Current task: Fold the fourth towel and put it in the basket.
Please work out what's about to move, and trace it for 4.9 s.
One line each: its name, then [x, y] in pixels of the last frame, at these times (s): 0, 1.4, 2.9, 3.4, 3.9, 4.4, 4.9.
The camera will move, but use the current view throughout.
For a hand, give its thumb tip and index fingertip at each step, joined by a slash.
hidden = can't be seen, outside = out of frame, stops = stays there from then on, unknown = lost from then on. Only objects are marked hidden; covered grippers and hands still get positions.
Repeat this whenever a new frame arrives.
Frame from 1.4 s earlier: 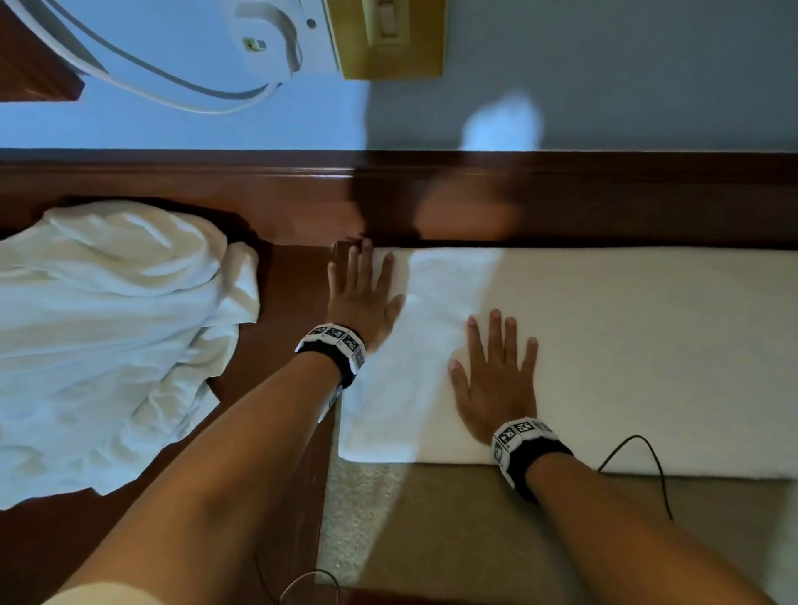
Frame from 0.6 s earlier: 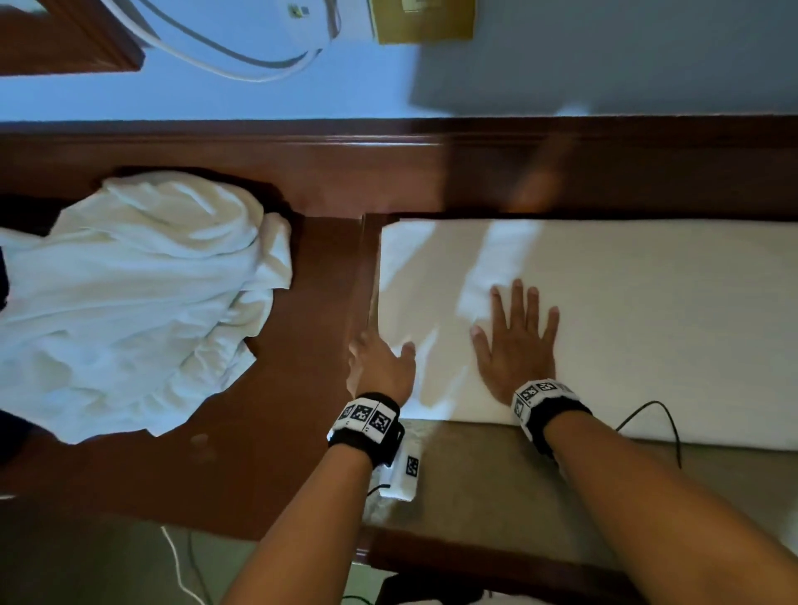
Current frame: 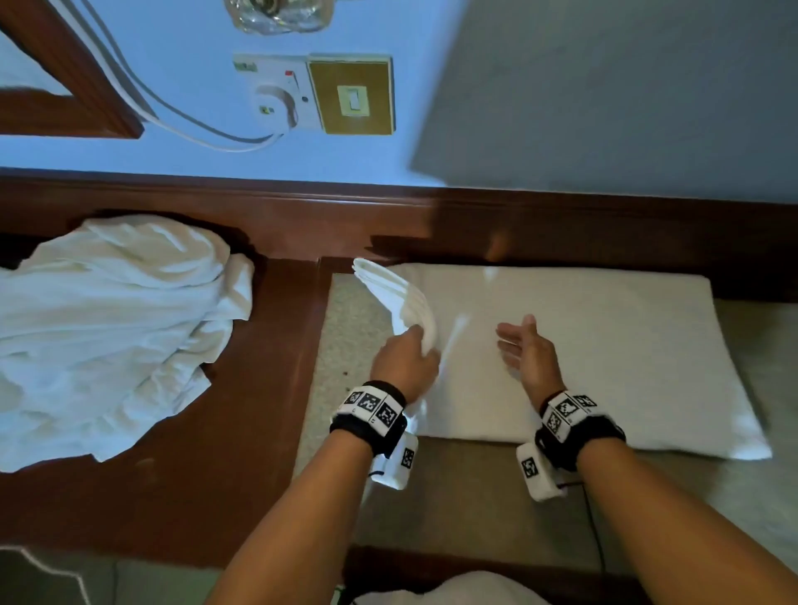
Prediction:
white towel with gold hotel lettering: [567, 355] [583, 360] [571, 357] [571, 355] [549, 351] [520, 352] [516, 353]
left hand: [437, 350]/[427, 348] [532, 389]/[514, 345] [585, 405]/[559, 362] [580, 389]/[558, 362] [488, 347]/[510, 370] [481, 359]/[472, 360] [463, 290]/[457, 303]
right hand: [529, 318]/[497, 329] [547, 288]/[563, 288] [719, 414]/[765, 412] [696, 388]/[703, 367] [542, 414]/[525, 398] [535, 376]/[549, 333] [532, 377]/[547, 333]

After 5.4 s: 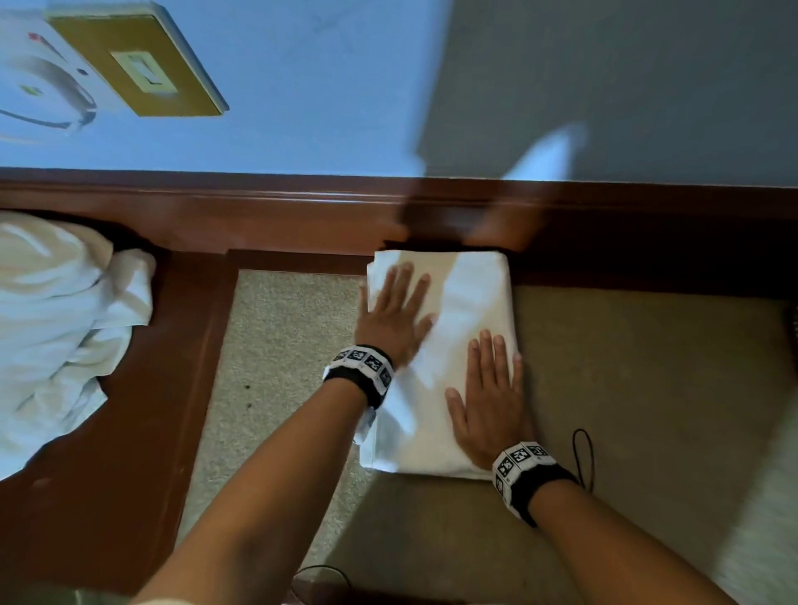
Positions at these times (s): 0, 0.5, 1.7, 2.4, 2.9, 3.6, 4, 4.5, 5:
white towel with gold hotel lettering: [441, 362] [442, 364] [447, 383] outside [436, 487] stops
left hand: [432, 316]/[425, 277] [398, 382]/[384, 343] [451, 478]/[440, 410] [375, 538]/[425, 457] [389, 386]/[391, 341] [424, 415]/[413, 373] [373, 446]/[357, 401] [362, 508]/[351, 460] [398, 497]/[383, 444]
right hand: [453, 391]/[479, 344] [457, 389]/[477, 344] [490, 426]/[520, 373] outside/[572, 548] [493, 418]/[513, 382] [458, 426]/[458, 381] [479, 469]/[501, 423] [481, 524]/[501, 476] [460, 514]/[493, 469]

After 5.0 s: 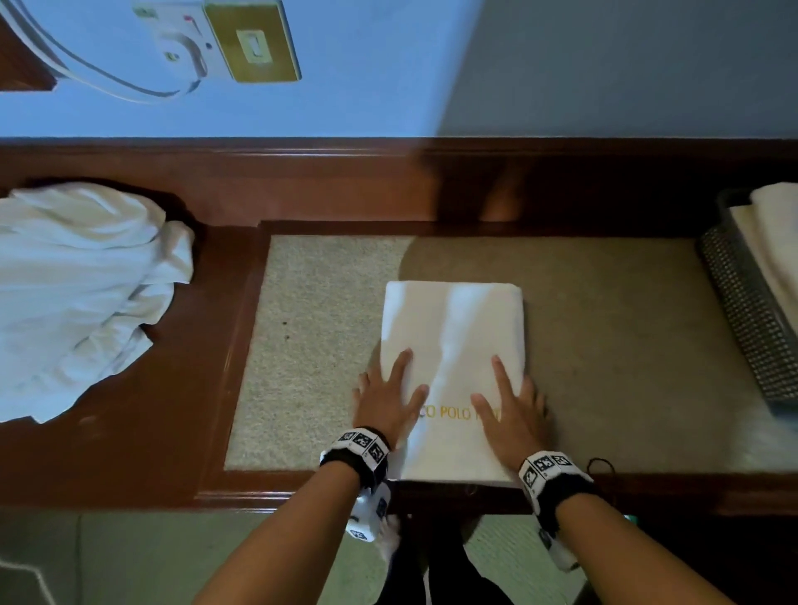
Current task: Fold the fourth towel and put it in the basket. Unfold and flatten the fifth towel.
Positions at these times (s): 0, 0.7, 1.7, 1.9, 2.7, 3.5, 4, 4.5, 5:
white towel with gold hotel lettering: [451, 377] [525, 356] outside outside outside hidden hidden hidden hidden
plain white towel: [81, 256] [81, 256] [81, 256] [81, 256] [81, 256] [81, 256] [81, 256] [81, 256] [44, 243]
left hand: [425, 387]/[408, 351] [481, 355]/[468, 312] outside outside outside [451, 335]/[434, 324] [117, 342]/[124, 331] [11, 262]/[13, 244] outside
right hand: [477, 396]/[499, 358] [545, 358]/[551, 313] outside outside outside [533, 299]/[507, 287] [190, 299]/[196, 297] [78, 251]/[78, 225] outside

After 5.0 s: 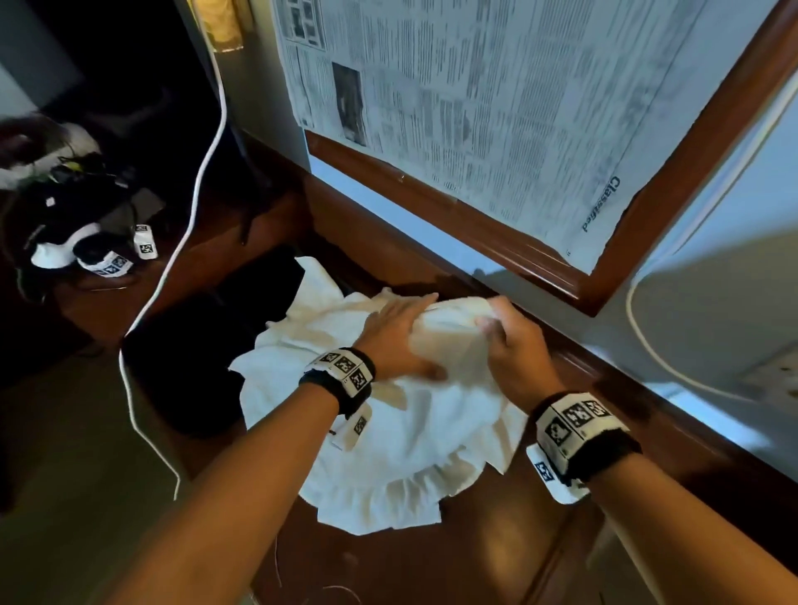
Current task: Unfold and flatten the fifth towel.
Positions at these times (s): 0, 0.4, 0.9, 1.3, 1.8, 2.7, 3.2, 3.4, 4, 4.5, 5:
plain white towel: [430, 368] [453, 348] outside outside outside outside outside outside outside outside outside
left hand: [447, 373]/[436, 298] [395, 304]/[393, 284] outside unknown
right hand: [483, 316]/[478, 324] [584, 325]/[565, 327] outside unknown

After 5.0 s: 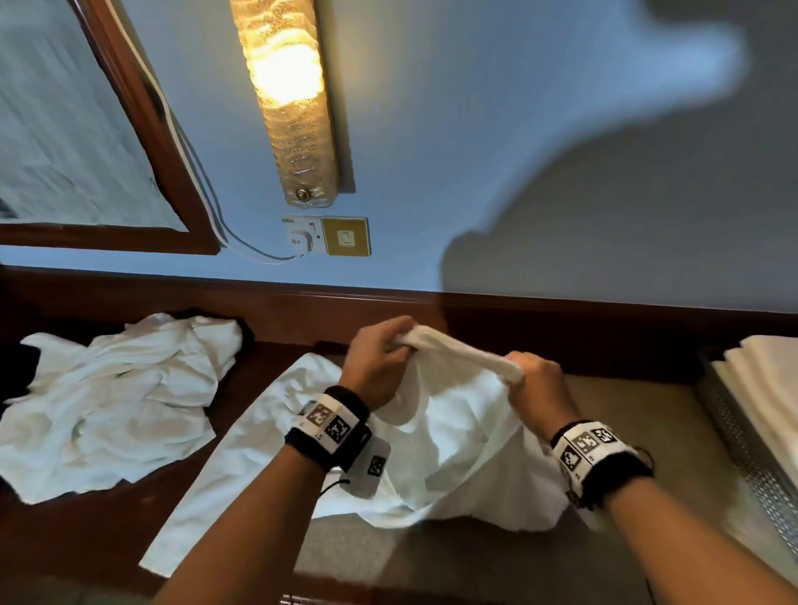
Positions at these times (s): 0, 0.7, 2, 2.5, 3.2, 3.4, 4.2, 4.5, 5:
plain white towel: [411, 443] [424, 434] [413, 444] [413, 443] [416, 444] [400, 429] [410, 362] [434, 366] [434, 369]
left hand: [409, 348]/[419, 344] [451, 329]/[453, 328] [362, 349]/[374, 355] [368, 363]/[375, 347] [430, 328]/[421, 325] [312, 276]/[308, 269] [331, 257]/[344, 251] [423, 323]/[408, 268] [385, 277]/[389, 286]
right hand: [515, 383]/[501, 381] [479, 354]/[485, 348] [504, 329]/[508, 327] [477, 360]/[478, 338] [475, 393]/[471, 393] [532, 406]/[526, 404] [583, 346]/[574, 339] [496, 224]/[503, 242] [542, 360]/[527, 357]

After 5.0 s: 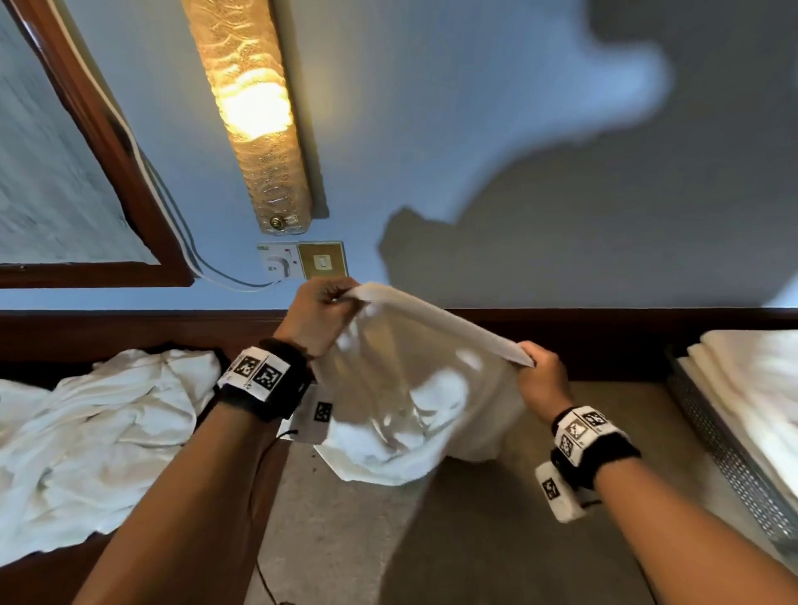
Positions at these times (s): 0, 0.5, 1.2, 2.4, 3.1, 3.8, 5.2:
plain white towel: [418, 387] [423, 405] [415, 392] [409, 415] [402, 422] [421, 403] [445, 465]
left hand: [364, 300]/[368, 309] [374, 311]/[375, 325] [402, 343]/[401, 344] [418, 424]/[414, 414] [428, 438]/[417, 415] [401, 397]/[386, 384] [458, 358]/[449, 335]
right hand: [520, 370]/[506, 368] [487, 381]/[494, 384] [506, 353]/[509, 349] [425, 420]/[430, 411] [424, 424]/[414, 395] [425, 311]/[430, 321] [458, 345]/[477, 339]

